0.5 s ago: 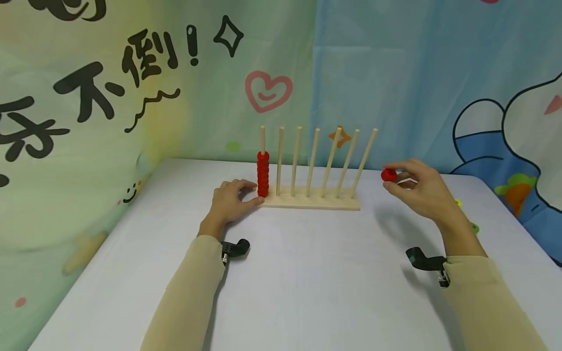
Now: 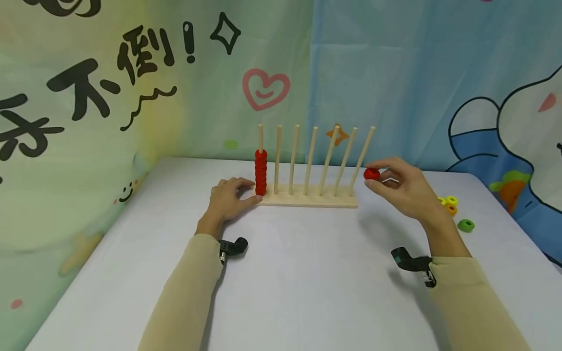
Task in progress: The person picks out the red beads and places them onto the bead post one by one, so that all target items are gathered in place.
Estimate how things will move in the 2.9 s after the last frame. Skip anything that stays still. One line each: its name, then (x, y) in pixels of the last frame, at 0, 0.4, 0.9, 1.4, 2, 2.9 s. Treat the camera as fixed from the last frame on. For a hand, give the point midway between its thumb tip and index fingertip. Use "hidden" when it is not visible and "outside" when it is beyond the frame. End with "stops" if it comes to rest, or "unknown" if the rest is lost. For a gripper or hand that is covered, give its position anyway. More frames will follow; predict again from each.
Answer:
red wooden bead: (371, 175) (348, 166) (314, 161) (295, 150) (272, 132) (261, 124)
right hand: (371, 176) (348, 170) (316, 164) (298, 152) (278, 136) (264, 127)

